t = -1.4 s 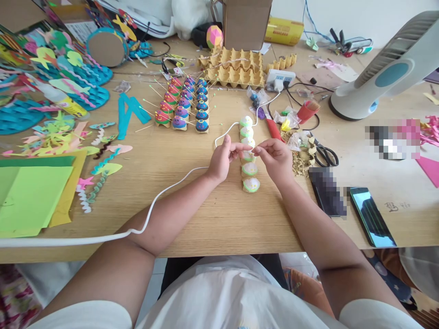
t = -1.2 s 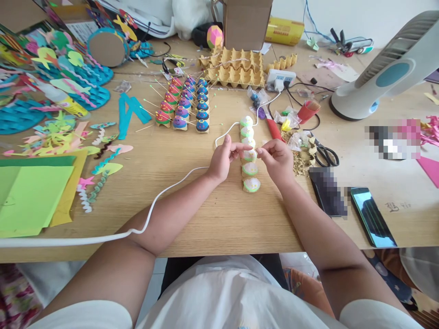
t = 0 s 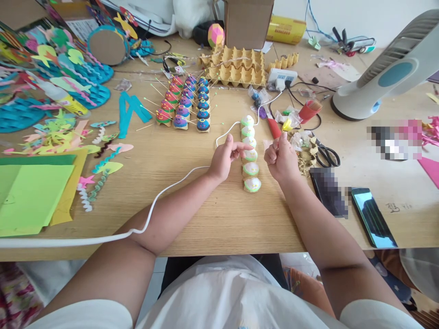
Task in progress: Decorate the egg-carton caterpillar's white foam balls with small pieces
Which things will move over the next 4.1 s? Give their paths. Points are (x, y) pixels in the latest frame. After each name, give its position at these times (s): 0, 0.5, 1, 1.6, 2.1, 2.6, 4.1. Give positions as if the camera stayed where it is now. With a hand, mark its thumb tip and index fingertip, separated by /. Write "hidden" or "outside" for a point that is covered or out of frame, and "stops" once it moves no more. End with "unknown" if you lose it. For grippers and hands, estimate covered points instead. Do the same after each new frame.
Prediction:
left hand: (224, 129)/(251, 149) (224, 129)/(251, 149) (225, 129)/(251, 149) (217, 121)/(249, 135) (237, 133)/(234, 129) (237, 133)/(230, 126) (242, 166)/(245, 163)
right hand: (284, 126)/(276, 147) (274, 133)/(275, 144) (275, 129)/(270, 146) (271, 133)/(275, 138) (270, 136)/(274, 135) (267, 137)/(272, 139) (272, 161)/(271, 167)

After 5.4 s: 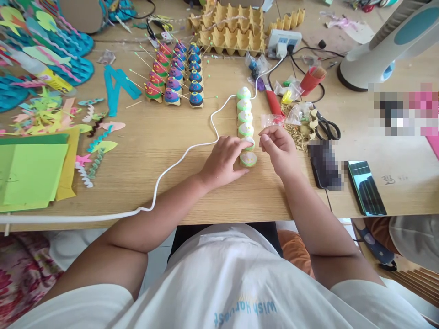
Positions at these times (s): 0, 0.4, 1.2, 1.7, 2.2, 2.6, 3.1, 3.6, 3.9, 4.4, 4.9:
thin pale yellow clay strand: (256, 143) (254, 146) (249, 151) (249, 154) (250, 153) (250, 156) (249, 155) (247, 145) stops
left hand: (247, 166)/(252, 146) (243, 153)/(245, 138) (248, 156)/(248, 149) (249, 156)/(248, 153) (248, 158)/(250, 151) (249, 157)/(248, 154) (249, 157)/(248, 155) (240, 141)/(243, 143) (238, 139)/(243, 141) (239, 140)/(237, 143) (240, 140)/(237, 139)
right hand: (263, 133)/(261, 139) (269, 128)/(264, 148) (250, 149)/(252, 157) (248, 152)/(249, 161) (250, 151)/(251, 161) (248, 154)/(248, 162) (248, 155)/(249, 162) (255, 142)/(255, 152) (254, 142)/(254, 146) (262, 134)/(263, 147) (258, 134)/(261, 141)

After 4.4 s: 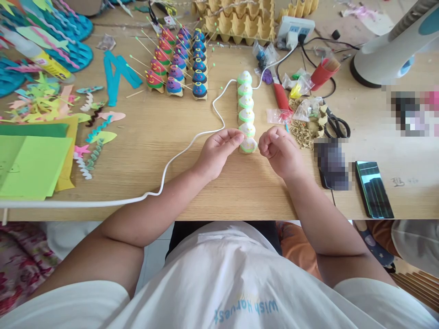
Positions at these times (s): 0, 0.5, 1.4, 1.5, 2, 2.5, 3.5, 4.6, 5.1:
left hand: (245, 134)/(242, 138) (246, 134)/(242, 134) (240, 128)/(240, 141) (240, 127)/(240, 141) (243, 128)/(241, 141) (244, 127)/(238, 140) (246, 145)/(246, 145) (246, 150)/(242, 150) (245, 149)/(238, 145)
right hand: (270, 129)/(269, 143) (265, 129)/(267, 137) (266, 129)/(269, 138) (266, 129)/(269, 138) (265, 129)/(269, 138) (266, 129)/(269, 138) (264, 129)/(270, 138) (265, 130)/(269, 137) (261, 130)/(265, 137)

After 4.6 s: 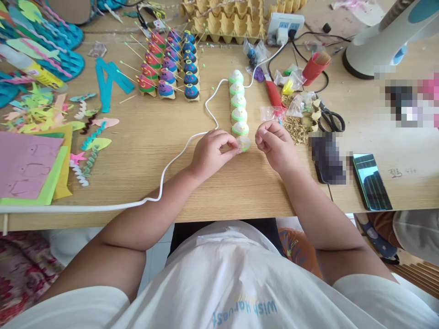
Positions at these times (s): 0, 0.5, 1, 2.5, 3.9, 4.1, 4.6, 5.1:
thin pale yellow clay strand: (248, 143) (247, 140) (247, 139) (248, 140) (244, 145) (244, 145) (242, 131) (245, 135)
left hand: (240, 149)/(236, 149) (239, 148)/(232, 144) (240, 147)/(231, 143) (242, 144)/(242, 138) (246, 147)/(242, 149) (245, 146)/(243, 148) (230, 127)/(231, 128) (237, 131)/(233, 136)
right hand: (256, 128)/(261, 135) (252, 128)/(257, 135) (250, 127)/(254, 136) (253, 129)/(252, 140) (242, 146)/(246, 152) (242, 143)/(246, 149) (254, 128)/(255, 136) (261, 121)/(263, 137)

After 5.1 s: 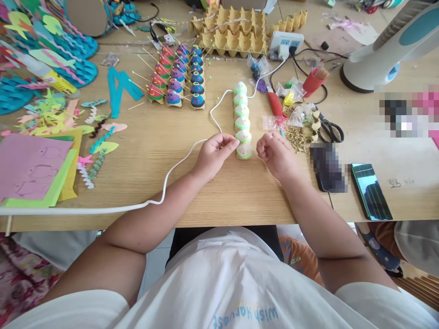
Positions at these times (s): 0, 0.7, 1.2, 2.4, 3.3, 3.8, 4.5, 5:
left hand: (241, 140)/(237, 144) (235, 133)/(236, 149) (237, 134)/(233, 151) (236, 136)/(248, 155) (225, 126)/(243, 143) (233, 134)/(241, 140) (236, 141)/(242, 141) (236, 141)/(242, 142)
right hand: (264, 131)/(265, 146) (262, 133)/(260, 143) (257, 139)/(258, 136) (245, 151)/(243, 150) (250, 146)/(250, 144) (249, 152)/(259, 146) (245, 155)/(254, 150) (246, 153)/(254, 149)

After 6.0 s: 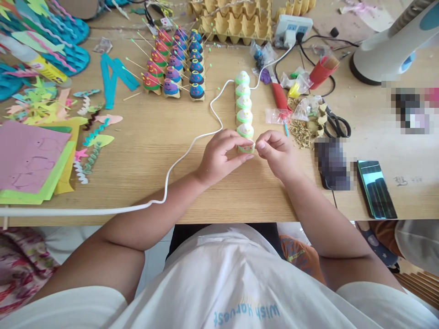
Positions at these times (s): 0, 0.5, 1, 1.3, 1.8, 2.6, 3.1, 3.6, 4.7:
thin pale yellow clay strand: (254, 146) (253, 152) (252, 155) (251, 144) (251, 142) (248, 142) (247, 142) (247, 140) (249, 131)
left hand: (254, 153)/(252, 146) (253, 154)/(251, 153) (251, 156)/(249, 155) (249, 146)/(246, 147) (243, 139)/(238, 137) (237, 125)/(235, 139) (234, 123)/(233, 140) (238, 126)/(231, 137) (240, 129)/(237, 132)
right hand: (256, 142)/(260, 147) (250, 150)/(254, 155) (250, 153)/(252, 155) (254, 141)/(257, 147) (274, 116)/(274, 140) (276, 116)/(271, 141) (266, 122)/(269, 133) (265, 123)/(270, 133) (259, 126)/(261, 133)

